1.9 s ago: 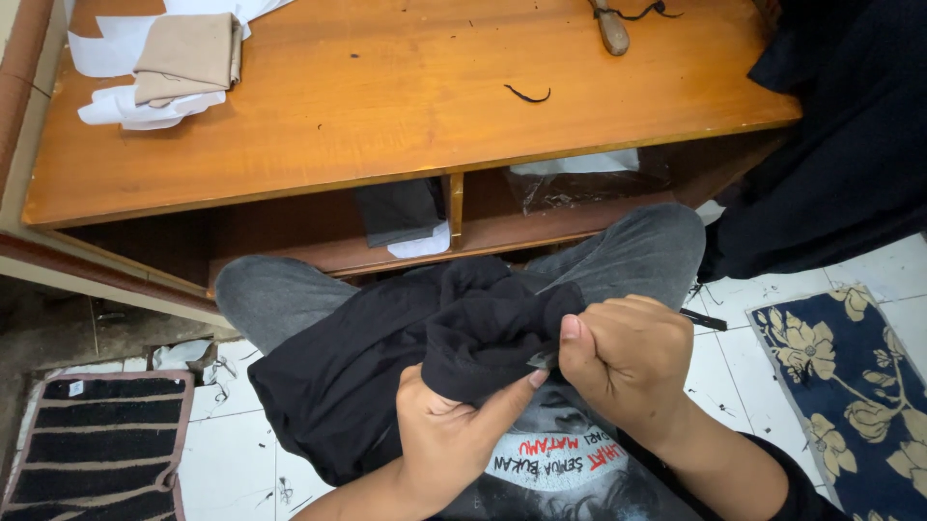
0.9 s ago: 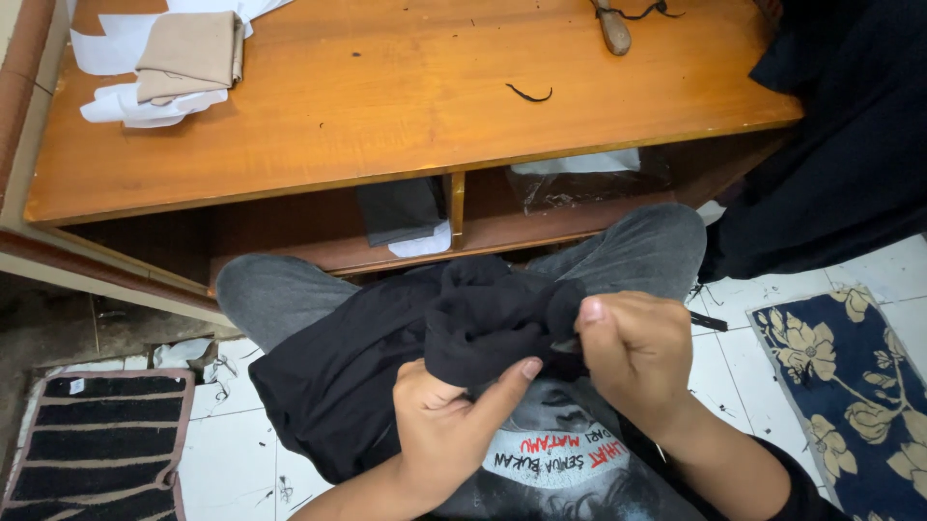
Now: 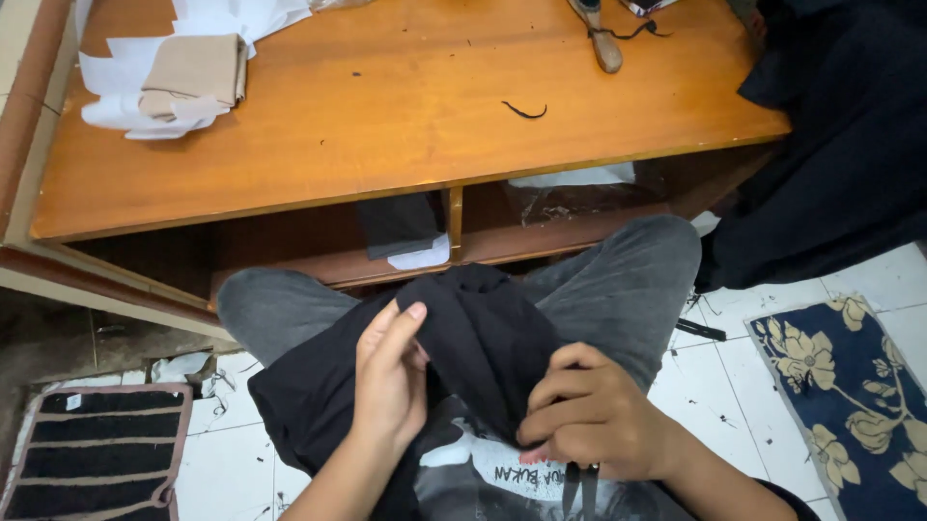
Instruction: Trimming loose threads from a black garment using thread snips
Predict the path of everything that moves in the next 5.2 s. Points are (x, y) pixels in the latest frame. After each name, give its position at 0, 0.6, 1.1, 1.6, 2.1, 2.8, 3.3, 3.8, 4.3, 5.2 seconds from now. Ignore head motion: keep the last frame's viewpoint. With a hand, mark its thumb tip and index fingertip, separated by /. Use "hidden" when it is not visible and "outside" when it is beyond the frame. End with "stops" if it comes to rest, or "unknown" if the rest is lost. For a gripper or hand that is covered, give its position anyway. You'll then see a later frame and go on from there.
black garment: (406, 355) (402, 351) (413, 349) (425, 348) (428, 343) (428, 351) (429, 351) (386, 352) (441, 354) (388, 310)
metal thread snips: (581, 480) (559, 337) (633, 314) (682, 309) (658, 315) (662, 302) (672, 306) (730, 302) (788, 297) (544, 309)
left hand: (421, 307)/(429, 314) (410, 355)/(393, 350) (406, 337)/(393, 342) (398, 325)/(384, 338) (417, 333)/(378, 347) (399, 330)/(364, 357) (383, 327)/(347, 358) (252, 304)/(239, 334) (357, 312)/(344, 296) (306, 314)/(331, 269)
right hand: (513, 457)/(553, 456) (525, 349)/(540, 358) (580, 351)/(629, 337) (598, 329)/(666, 326) (626, 297)/(650, 331) (604, 308)/(646, 323) (599, 324)/(652, 331) (504, 377)/(549, 352) (728, 308)/(749, 312) (521, 330)/(526, 295)

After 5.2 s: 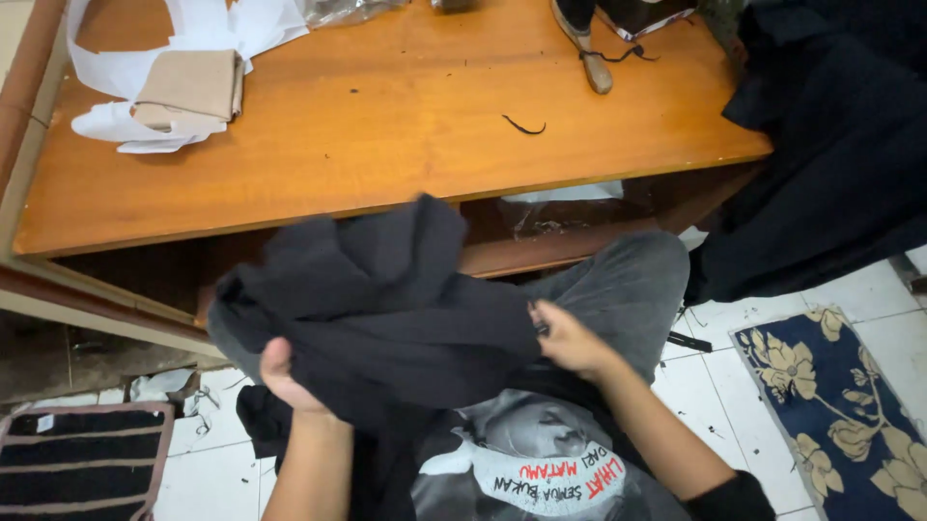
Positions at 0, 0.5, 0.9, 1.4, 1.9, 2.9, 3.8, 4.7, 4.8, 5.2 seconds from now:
black garment: (384, 326) (336, 348) (369, 372) (379, 362) (380, 349) (381, 375) (387, 369) (411, 357) (413, 356) (419, 340)
metal thread snips: (539, 323) (680, 272) (687, 297) (559, 313) (653, 278) (621, 317) (664, 323) (649, 306) stops
left hand: (301, 330)/(327, 284) (147, 318)/(138, 267) (208, 378)/(146, 351) (410, 305)/(393, 286) (298, 270)/(213, 243) (520, 344)/(519, 340) (448, 352)/(458, 398) (366, 316)/(370, 356) (360, 313)/(360, 358) (444, 355)/(423, 322)
right hand: (517, 344)/(521, 309) (671, 288)/(665, 299) (648, 321)/(676, 320) (503, 348)/(551, 310) (610, 311)/(644, 308) (567, 324)/(614, 336) (611, 347)/(650, 350) (605, 326)/(649, 315) (607, 334)/(646, 319) (609, 325)/(659, 317)

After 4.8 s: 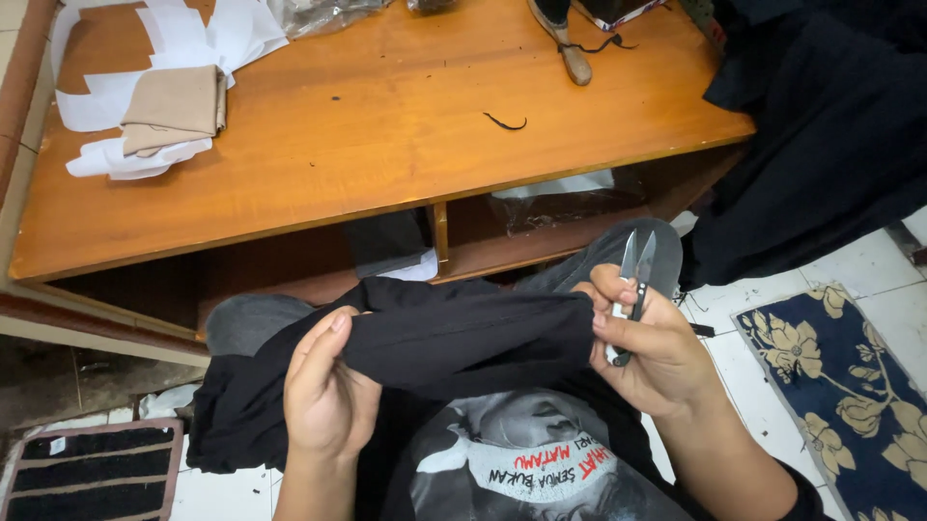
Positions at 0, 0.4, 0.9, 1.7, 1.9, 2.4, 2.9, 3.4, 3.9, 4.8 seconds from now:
black garment: (398, 355) (407, 341) (407, 340) (400, 353) (399, 356) (401, 361) (408, 344) (415, 342) (442, 331) (407, 271)
metal thread snips: (629, 294) (631, 298) (628, 304) (629, 307) (634, 311) (628, 311) (640, 298) (643, 296) (763, 253) (507, 337)
left hand: (345, 316)/(346, 360) (431, 353)/(410, 322) (428, 331)/(366, 294) (420, 426)/(445, 420) (411, 428)/(428, 423) (389, 418)/(405, 442) (386, 431)/(397, 376) (424, 409)/(392, 348) (384, 388)/(385, 354) (427, 326)/(424, 298)
right hand: (590, 323)/(627, 305) (592, 313)/(640, 302) (590, 326)/(636, 311) (603, 313)/(642, 304) (607, 314)/(645, 303) (603, 318)/(641, 309) (601, 316)/(644, 307) (603, 310)/(647, 305) (704, 250)/(752, 256) (460, 392)/(510, 342)

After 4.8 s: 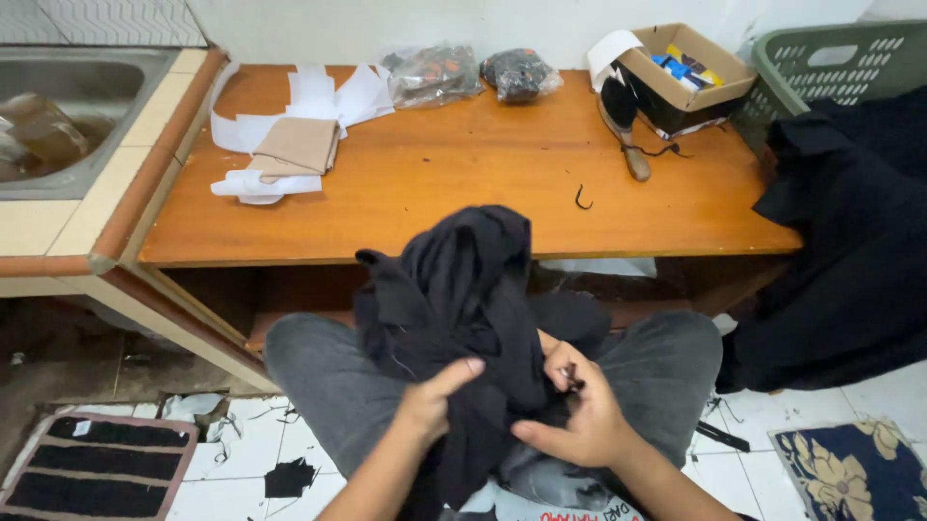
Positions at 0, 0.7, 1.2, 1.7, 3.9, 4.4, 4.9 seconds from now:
black garment: (452, 318) (281, 180) (272, 196) stops
metal thread snips: (571, 379) (551, 385) (543, 364) hidden (612, 193) stops
black garment: hidden hidden hidden hidden (569, 277) (521, 294) (470, 409)
left hand: (478, 367)/(476, 342) (311, 199)/(255, 145) (454, 452)/(469, 375) unknown
right hand: (518, 425)/(568, 388) (529, 398)/(541, 389) (540, 368)/(538, 375) (627, 290)/(622, 272) (818, 338)/(846, 318) (871, 341)/(848, 269) (794, 380)/(760, 355)

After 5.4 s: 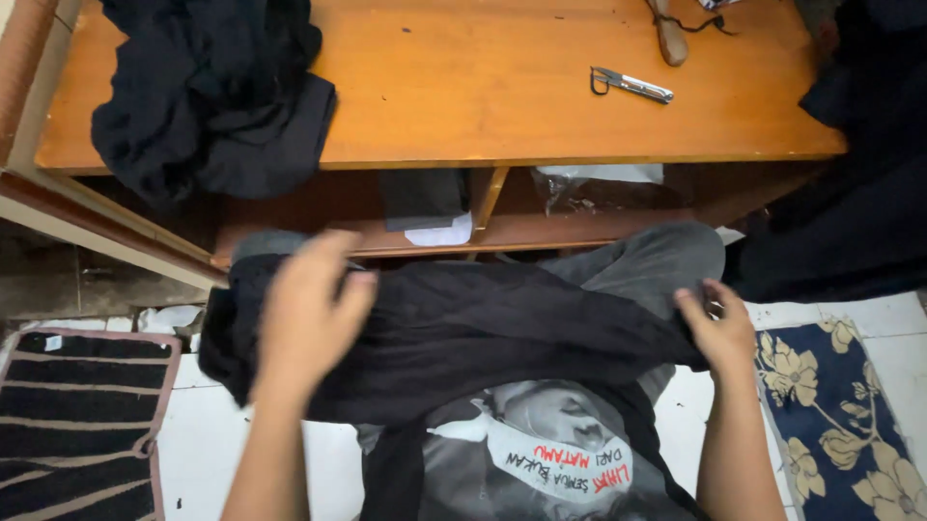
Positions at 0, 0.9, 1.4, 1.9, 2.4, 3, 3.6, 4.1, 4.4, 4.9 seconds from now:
black garment: (463, 336) (487, 342) (489, 335) (488, 333) (497, 331) (492, 331) (488, 323) (507, 336) (501, 368) (514, 370)
left hand: (365, 279)/(357, 241) (409, 392)/(412, 396) (445, 407)/(439, 404) (452, 439)/(459, 427) (447, 439)/(462, 411) (453, 439)/(474, 405) (469, 447)/(491, 411) (488, 371)/(486, 323) (483, 356)/(475, 315) (513, 377)/(516, 305)
right hand: (685, 296)/(709, 287) (841, 309)/(813, 322) (553, 438)/(549, 424) (567, 403)/(541, 335) (560, 376)/(553, 362) (538, 392)/(525, 392) (551, 399)/(538, 412) (548, 352)/(532, 330) (558, 346)/(541, 333) (556, 339)/(552, 346)

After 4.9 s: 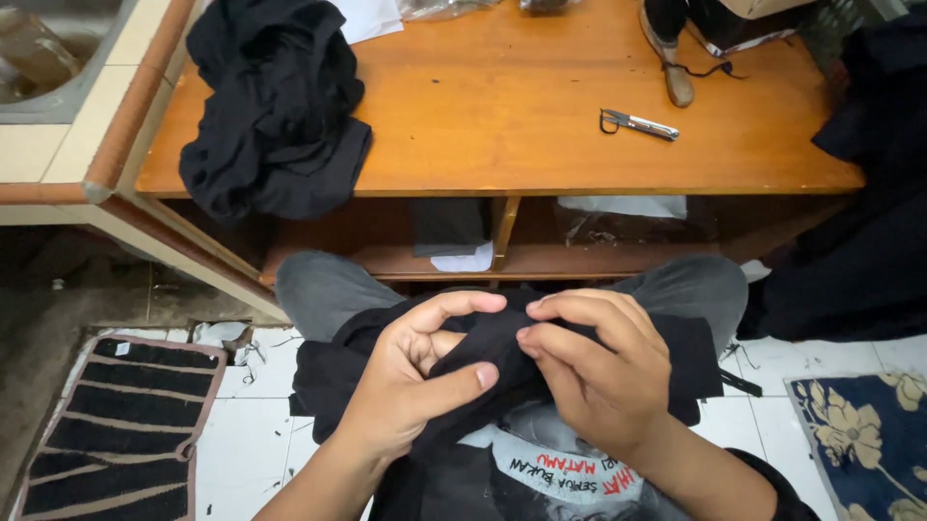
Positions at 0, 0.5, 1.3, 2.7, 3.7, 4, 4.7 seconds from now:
metal thread snips: (642, 124) (642, 124) (631, 140) (540, 330) (537, 328) (537, 327) (570, 316)
black garment: (495, 359) (502, 348) (495, 338) (498, 334) stops
left hand: (495, 366)/(502, 305) (488, 363)/(493, 294) (475, 358)/(488, 289) (489, 356)/(487, 290) stops
right hand: (530, 331)/(527, 339) (614, 167)/(600, 153) (644, 151)/(646, 146) (557, 347)/(553, 319) (551, 346)/(548, 316) (550, 345)/(547, 316) (582, 334)/(574, 305)

